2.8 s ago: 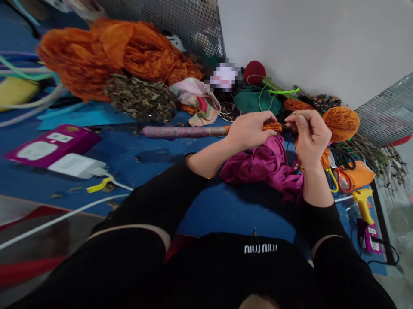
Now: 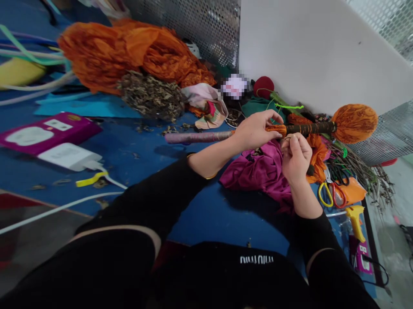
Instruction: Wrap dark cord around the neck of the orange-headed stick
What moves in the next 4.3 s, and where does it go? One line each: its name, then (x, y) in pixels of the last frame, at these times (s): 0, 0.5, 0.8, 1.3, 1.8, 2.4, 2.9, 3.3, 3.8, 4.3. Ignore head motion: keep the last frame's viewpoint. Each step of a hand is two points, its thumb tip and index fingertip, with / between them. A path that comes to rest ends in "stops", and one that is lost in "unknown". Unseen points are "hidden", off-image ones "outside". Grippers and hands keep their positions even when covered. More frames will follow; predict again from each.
wrapped stick with orange head: (274, 131) (271, 134) (271, 137) (272, 140) (269, 143) (267, 142) (263, 130) (275, 135) (275, 125) (274, 131)
thin dark cord: (292, 131) (293, 133) (293, 138) (295, 140) (294, 136) (293, 138) (298, 137) (295, 133) (291, 125) (291, 131)
left hand: (277, 135)/(282, 126) (277, 138)/(277, 132) (275, 141)/(277, 136) (280, 143)/(278, 137) (273, 147)/(282, 137) (274, 146)/(281, 141) (264, 134)/(271, 130) (273, 139)/(276, 135) (276, 129)/(280, 124) (273, 137)/(279, 130)
right hand: (293, 134)/(286, 147) (298, 133)/(289, 145) (304, 132)/(292, 141) (300, 129)/(290, 130) (293, 128)/(284, 133) (294, 127)/(286, 133) (353, 132)/(350, 139) unknown

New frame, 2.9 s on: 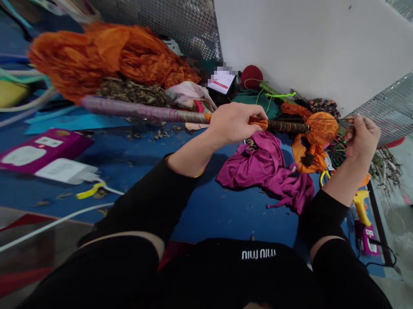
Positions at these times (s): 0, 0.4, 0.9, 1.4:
wrapped stick with orange head: (255, 123) (266, 126) (265, 116) (266, 122)
thin dark cord: (294, 126) (290, 122) (282, 114) (282, 120)
left hand: (256, 127)/(263, 122) (264, 131)/(268, 126) (267, 120)/(270, 114) (266, 128)/(272, 121)

